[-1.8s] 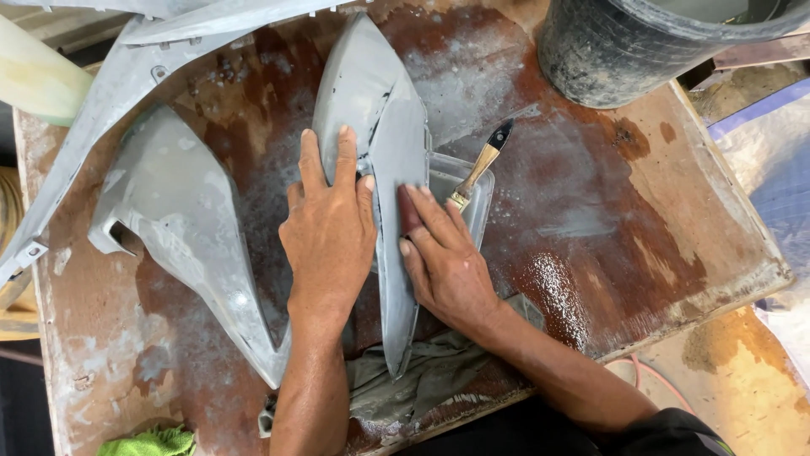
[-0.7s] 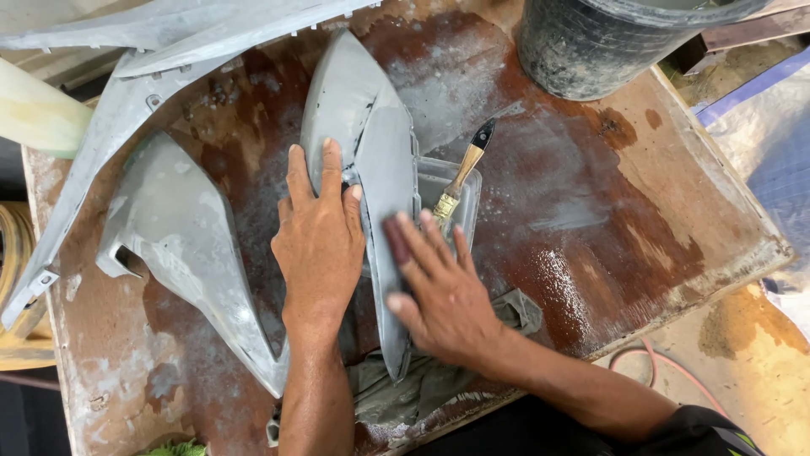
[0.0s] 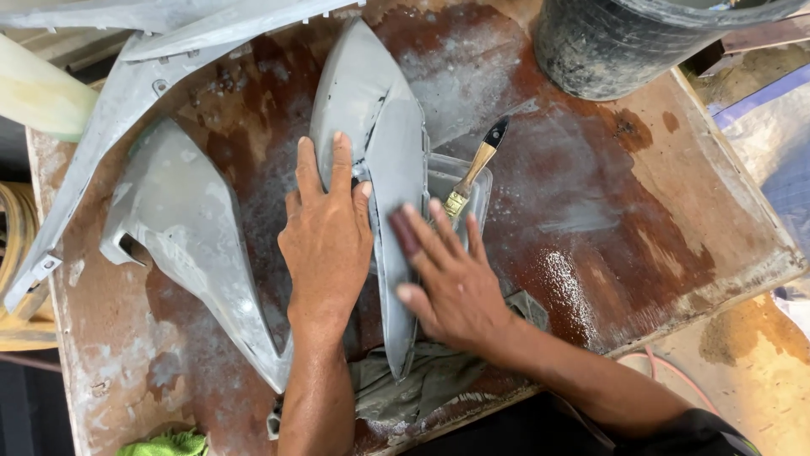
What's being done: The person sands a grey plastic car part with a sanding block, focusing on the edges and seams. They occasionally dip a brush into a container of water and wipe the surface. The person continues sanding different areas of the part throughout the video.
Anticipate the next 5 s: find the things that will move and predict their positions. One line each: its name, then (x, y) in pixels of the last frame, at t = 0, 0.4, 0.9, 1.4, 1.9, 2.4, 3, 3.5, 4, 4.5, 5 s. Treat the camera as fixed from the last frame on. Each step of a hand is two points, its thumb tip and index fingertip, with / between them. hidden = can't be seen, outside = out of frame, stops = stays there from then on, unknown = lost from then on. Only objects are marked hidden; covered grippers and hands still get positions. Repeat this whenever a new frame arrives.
maroon sanding block: (404, 232) (402, 229) (405, 240) (412, 235) (421, 203) (424, 185) (422, 149) (413, 291) (422, 271) (421, 275) (419, 263)
right hand: (402, 293)/(401, 221) (399, 294)/(400, 217) (399, 295)/(400, 228) (402, 291)/(410, 222) (402, 254)/(423, 193) (405, 230)/(425, 185) (401, 184)/(424, 163) (395, 361)/(409, 279) (403, 336)/(422, 256) (407, 343)/(422, 262) (408, 324)/(421, 248)

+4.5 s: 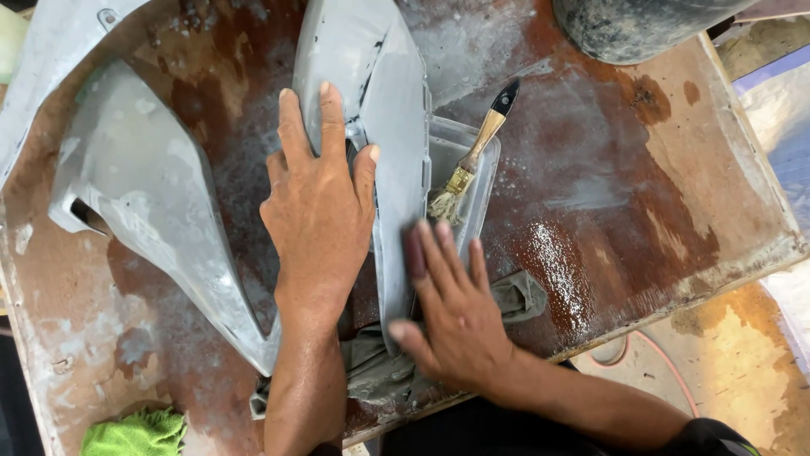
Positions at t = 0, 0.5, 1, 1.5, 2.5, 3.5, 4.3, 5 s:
maroon sanding block: (414, 251) (412, 237) (417, 222) (409, 233) (419, 205) (422, 179) (413, 188) (396, 226)
right hand: (396, 325)/(416, 237) (398, 304)/(414, 221) (401, 284)/(418, 208) (398, 310)/(413, 221) (404, 271)/(417, 192) (404, 240)/(420, 173) (404, 250)/(409, 180) (395, 295)/(390, 220)

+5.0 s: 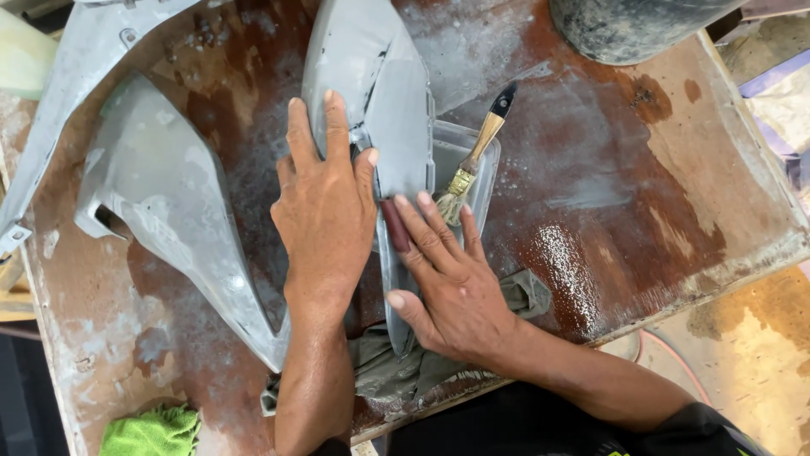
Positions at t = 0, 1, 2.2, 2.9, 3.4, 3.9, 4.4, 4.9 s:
maroon sanding block: (395, 225) (403, 219) (426, 197) (403, 246) (402, 246) (404, 243) (410, 235) (447, 194)
right hand: (393, 292)/(389, 220) (401, 280)/(403, 207) (412, 250)/(425, 188) (397, 313)/(404, 235) (395, 312)/(401, 237) (398, 307)/(404, 230) (405, 299)/(412, 221) (438, 245)/(443, 190)

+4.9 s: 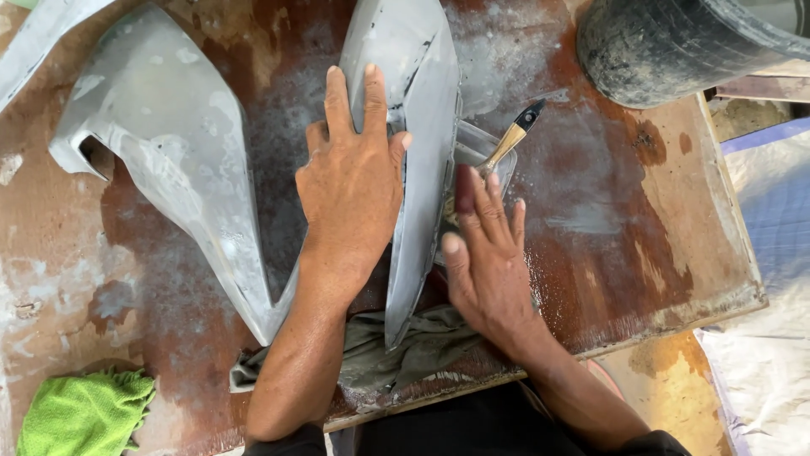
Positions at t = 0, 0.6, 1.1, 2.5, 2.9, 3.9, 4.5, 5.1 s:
maroon sanding block: (463, 189) (423, 203) (415, 194) (422, 144) (443, 130) (435, 191) (420, 234) (431, 217)
right hand: (449, 236)/(457, 185) (414, 269)/(426, 193) (402, 258)/(414, 185) (405, 207)/(418, 143) (428, 184)/(435, 136) (421, 245)/(430, 182) (406, 295)/(416, 225) (421, 272)/(432, 205)

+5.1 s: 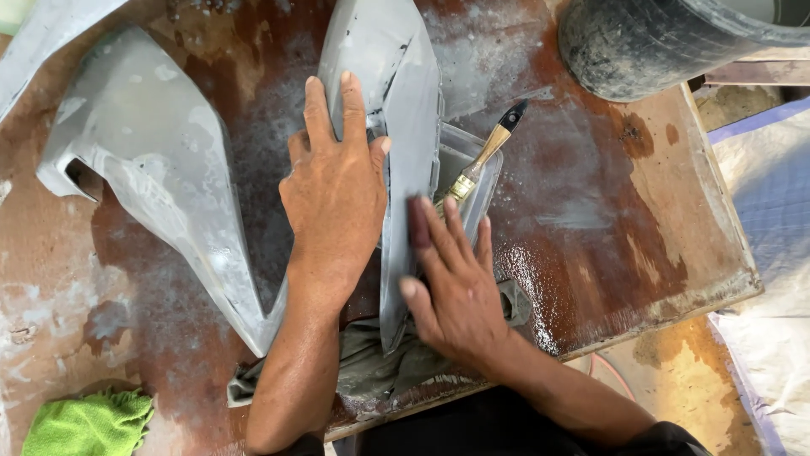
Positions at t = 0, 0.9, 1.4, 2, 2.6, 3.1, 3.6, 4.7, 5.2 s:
grey plastic body panel: (382, 108) (382, 108) (380, 108) (372, 99) (369, 84) (364, 87) (367, 83) (362, 85) (362, 88)
maroon sanding block: (416, 222) (418, 219) (448, 181) (444, 185) (452, 175) (416, 195) (409, 230) (385, 293) (393, 282)
left hand: (379, 140)/(347, 82) (377, 140)/(346, 81) (384, 147)/(363, 85) (395, 245)/(355, 201) (396, 211)/(370, 191) (387, 212)/(369, 190) (365, 225)/(372, 187) (366, 231)/(371, 185) (368, 237)/(368, 186)
right hand: (408, 277)/(418, 209) (407, 274)/(417, 216) (438, 229)/(437, 196) (430, 236)/(440, 180) (438, 223)/(447, 182) (412, 231)/(422, 205) (412, 284)/(406, 231) (389, 347)/(378, 285) (395, 342)/(391, 268)

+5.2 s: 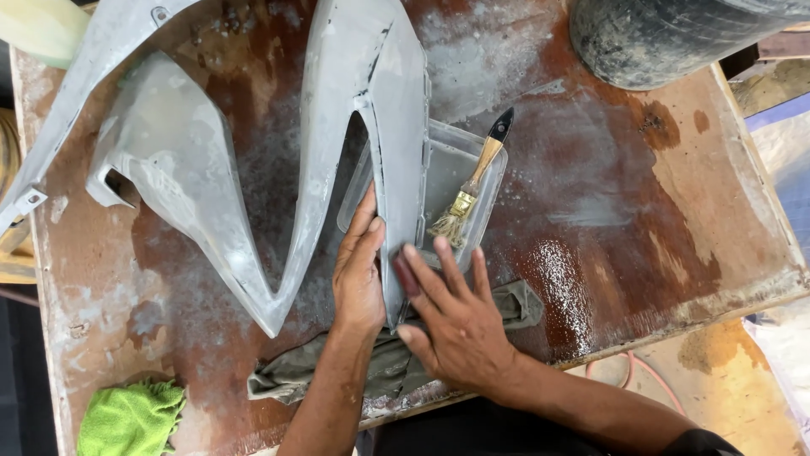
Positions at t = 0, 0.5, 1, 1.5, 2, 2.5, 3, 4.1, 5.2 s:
maroon sanding block: (405, 275) (414, 247) (414, 248) (413, 227) (407, 219) (418, 205) (417, 214) (415, 262) (415, 320)
left hand: (380, 232)/(380, 185) (378, 230)/(376, 188) (377, 225)/(376, 189) (377, 225)/(377, 188) (364, 231)/(381, 184) (365, 231)/(386, 185) (368, 236)/(387, 186) (354, 230)/(388, 178) (346, 230)/(389, 177)
right hand: (406, 332)/(404, 262) (409, 307)/(412, 235) (409, 307)/(411, 239) (407, 284)/(410, 224) (409, 274)/(406, 210) (407, 260)/(417, 222) (408, 268)/(419, 235) (405, 328)/(411, 255) (419, 370)/(412, 316)

